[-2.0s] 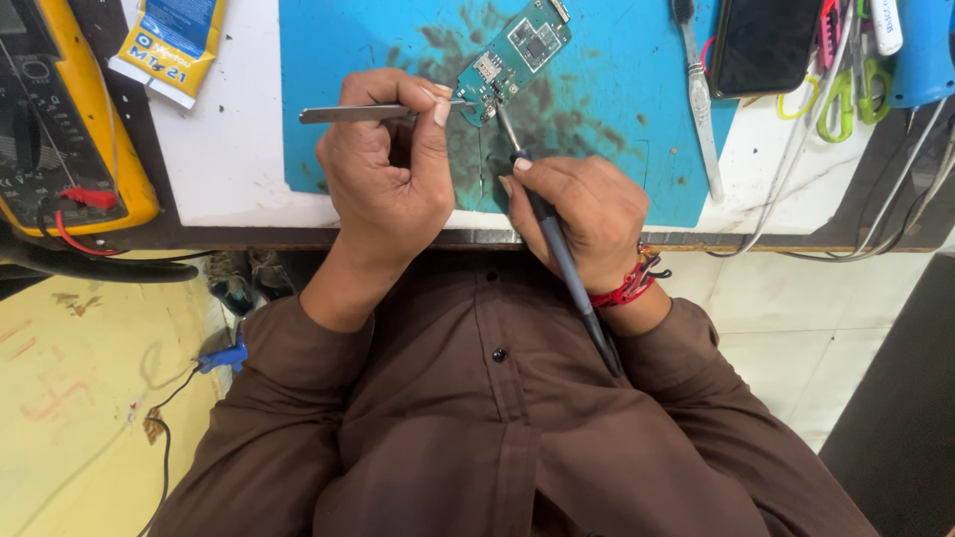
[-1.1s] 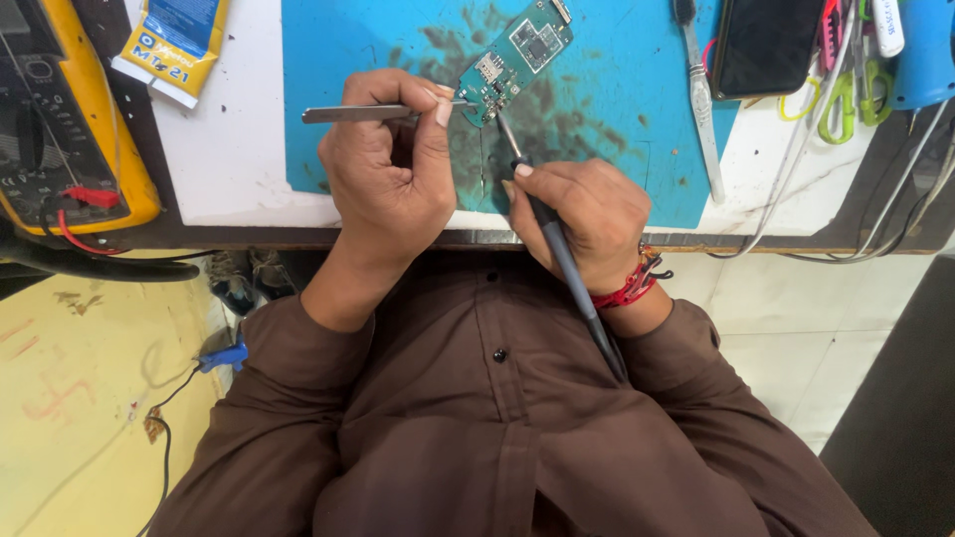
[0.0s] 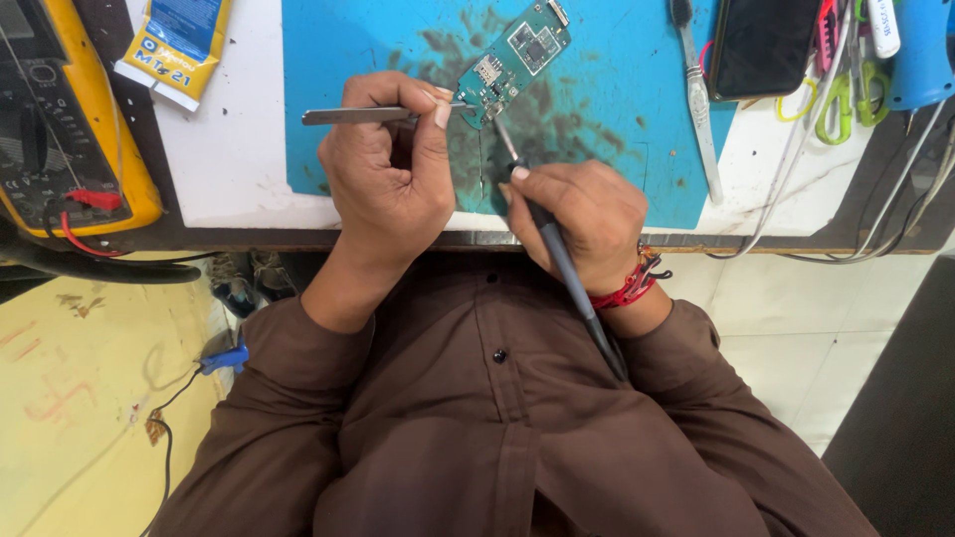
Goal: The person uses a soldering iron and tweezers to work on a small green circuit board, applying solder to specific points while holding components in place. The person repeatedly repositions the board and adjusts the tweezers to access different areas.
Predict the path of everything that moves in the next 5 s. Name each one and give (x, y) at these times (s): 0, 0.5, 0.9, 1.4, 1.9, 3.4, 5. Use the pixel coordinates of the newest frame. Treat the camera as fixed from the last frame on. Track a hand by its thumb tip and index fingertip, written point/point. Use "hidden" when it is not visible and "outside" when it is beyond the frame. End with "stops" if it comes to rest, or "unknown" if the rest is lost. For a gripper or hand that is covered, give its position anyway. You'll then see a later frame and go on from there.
metal tweezers: (382, 115) (379, 114) (382, 111) (381, 111) (381, 110) (387, 115) (259, 323)
left hand: (440, 102)/(424, 98) (439, 102)/(422, 99) (439, 100)/(423, 96) (440, 100)/(424, 97) (441, 100)/(425, 96) (446, 105)/(430, 102) (315, 294)/(280, 293)

